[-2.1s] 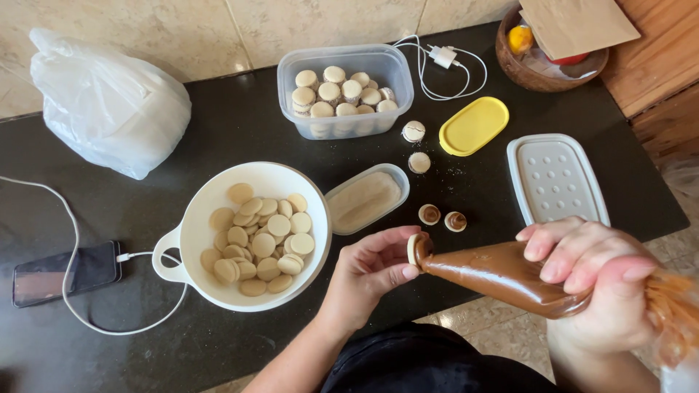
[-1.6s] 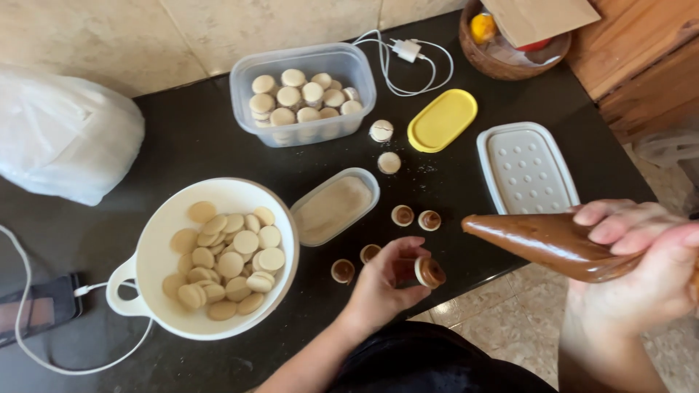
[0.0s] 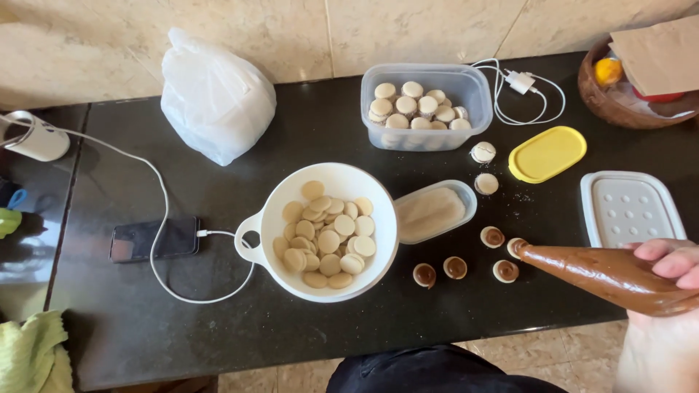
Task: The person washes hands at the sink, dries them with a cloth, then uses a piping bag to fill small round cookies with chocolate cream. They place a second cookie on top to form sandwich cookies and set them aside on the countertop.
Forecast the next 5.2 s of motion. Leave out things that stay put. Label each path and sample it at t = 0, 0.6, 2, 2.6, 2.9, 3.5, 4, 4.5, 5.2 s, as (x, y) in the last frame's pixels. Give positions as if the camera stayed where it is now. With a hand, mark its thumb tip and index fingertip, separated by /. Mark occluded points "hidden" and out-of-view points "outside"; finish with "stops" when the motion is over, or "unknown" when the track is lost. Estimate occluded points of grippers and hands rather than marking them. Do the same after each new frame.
piping bag of chocolate cream: (623, 278) (623, 285) (626, 304) (634, 315) (650, 303) outside outside (678, 297) (608, 301)
small round cookie: hidden hidden (481, 267) (484, 261) (499, 276) (516, 224) (506, 216) (523, 218) (523, 218)
left hand: (381, 355)/(394, 338) (365, 242)/(368, 241) (481, 287)/(491, 246) (486, 282)/(485, 241) (502, 300)/(505, 255) (519, 239)/(524, 206) (500, 223)/(514, 197) (380, 200)/(383, 186) (343, 219)/(347, 223)
right hand: outside/(683, 284) outside/(678, 289) outside/(666, 327) outside/(671, 344) outside outside outside outside outside/(660, 304)

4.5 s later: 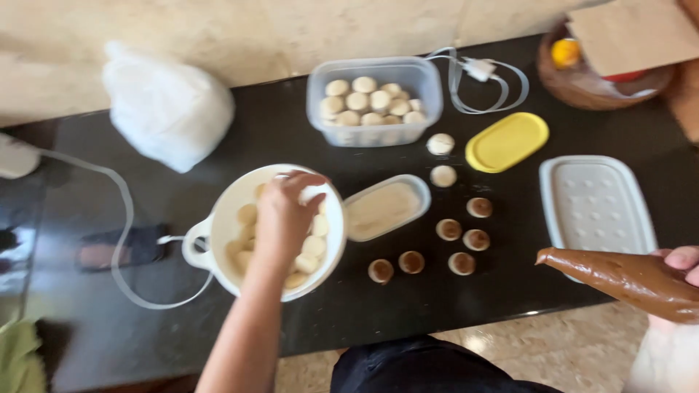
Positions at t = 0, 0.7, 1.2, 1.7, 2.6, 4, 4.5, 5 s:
piping bag of chocolate cream: (639, 284) (536, 294) (523, 290) (532, 308) (566, 325) (586, 292) (561, 302) (521, 298)
small round cookie: hidden hidden (361, 244) (418, 276) (431, 275) (437, 299) stops
left hand: (327, 201)/(329, 186) (304, 220)/(309, 223) (366, 267)/(365, 230) (422, 303)/(425, 254) (436, 305)/(433, 257) (296, 244)/(295, 240) (280, 207)/(290, 203) (326, 247)/(328, 212)
right hand: (695, 295)/(692, 280) (619, 267)/(582, 296) (642, 280)/(575, 298) (625, 308)/(566, 321) (693, 321)/(605, 341) (660, 300)/(644, 297) (633, 305)/(615, 304) (626, 276)/(573, 304)

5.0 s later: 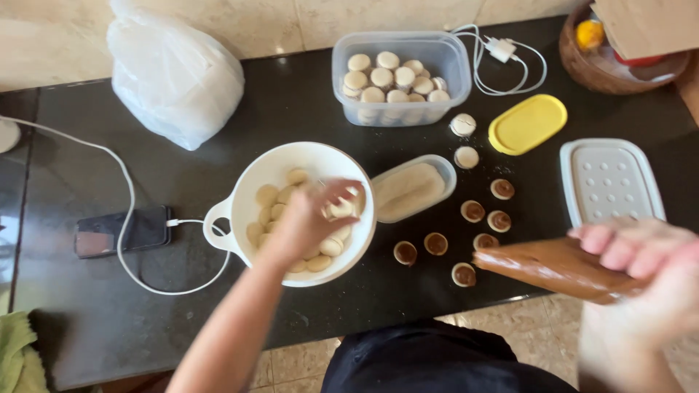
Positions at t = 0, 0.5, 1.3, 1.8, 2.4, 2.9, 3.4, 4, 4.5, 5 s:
piping bag of chocolate cream: (579, 270) (558, 280) (601, 302) (609, 291) (605, 279) (607, 276) (640, 281) (634, 290) (644, 295) (566, 249)
small round cookie: hidden (440, 258) (459, 262) (463, 271) (460, 254) (470, 248) (489, 260) (484, 265) (461, 249) (367, 273)
left hand: (357, 224)/(361, 188) (442, 284)/(445, 235) (464, 290)/(463, 237) (464, 301)/(467, 249) (470, 283)/(459, 238) (476, 253)/(464, 231) (490, 264)/(484, 242) (500, 296)/(475, 251) (474, 279)/(452, 234) (373, 301)/(359, 254)
right hand: outside/(635, 274) (662, 268)/(590, 290) outside/(638, 317) outside/(657, 298) outside/(650, 283) outside/(650, 274) outside outside/(684, 288) outside (546, 211)/(551, 215)

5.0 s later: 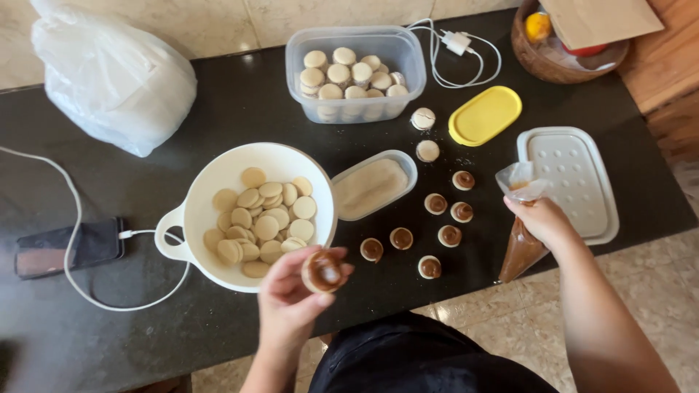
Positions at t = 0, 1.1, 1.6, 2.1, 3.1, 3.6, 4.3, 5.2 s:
piping bag of chocolate cream: (525, 235) hidden hidden (545, 260) (525, 290) (537, 295) (554, 296) (577, 264)
small round cookie: (323, 272) (339, 265) stops
small round cookie: hidden hidden hidden (291, 239) (401, 274) (403, 277) (414, 281) (402, 292)
left hand: (331, 300)/(316, 253) (347, 282)/(330, 257) (241, 263)/(233, 249) (296, 263)/(280, 226) (400, 298)/(401, 250) (402, 303)/(401, 253) (408, 308)/(407, 258) (398, 306)/(401, 277)

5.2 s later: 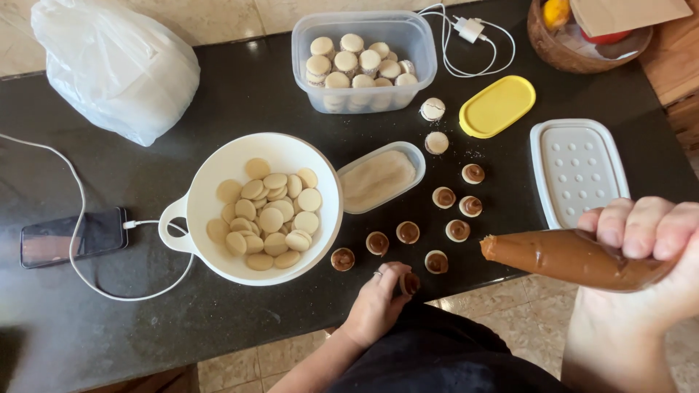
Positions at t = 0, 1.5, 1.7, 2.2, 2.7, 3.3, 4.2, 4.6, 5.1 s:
piping bag of chocolate cream: (595, 260) (513, 257) (513, 263) (532, 264) (549, 265) (554, 250) (549, 258) (561, 269) (508, 274)
small round cookie: (408, 284) hidden hidden hidden hidden (398, 274) stops
small round cookie: hidden (395, 253) (401, 250) (408, 248) (421, 265) (308, 303) (304, 283) stops
left hand: (404, 297)/(408, 268) (397, 279)/(393, 241) (405, 274)/(401, 238) (411, 276)/(406, 235) (423, 295)/(419, 252) (323, 317)/(308, 291) (280, 211)/(287, 215) (275, 201)/(283, 206) (387, 284)/(389, 240)
right hand: (694, 218)/(660, 252) (616, 228)/(545, 265) (620, 234)/(550, 272) (655, 241)/(575, 277) outside/(609, 281) (622, 242)/(608, 249) (610, 261)/(592, 253) (632, 272)/(619, 269) (626, 252)/(547, 283)

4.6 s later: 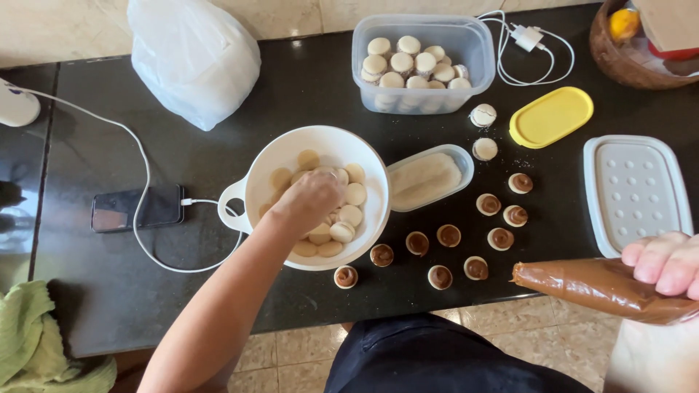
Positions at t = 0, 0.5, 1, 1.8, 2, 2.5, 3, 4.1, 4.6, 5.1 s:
piping bag of chocolate cream: (623, 289) (587, 283) (603, 294) (633, 306) (642, 284) (628, 279) (583, 263) (571, 243) (605, 258) (609, 263)
small round cookie: hidden (447, 262) (466, 267) (479, 275) (485, 288) (350, 309) (306, 276) stops
left hand: (323, 195)/(331, 201) (448, 282)/(450, 240) (465, 294)/(471, 247) (478, 303)/(481, 254) (480, 314)/(488, 266) (355, 327)/(343, 296) (305, 294)/(292, 265) (436, 219)/(430, 196) (327, 177)/(338, 173) (334, 177)/(342, 157)
right hand: outside/(692, 295) outside/(628, 296) outside/(651, 310) outside/(698, 326) outside outside (642, 260)/(632, 257) (601, 199)/(546, 228) (674, 223)/(608, 251) outside/(622, 256)

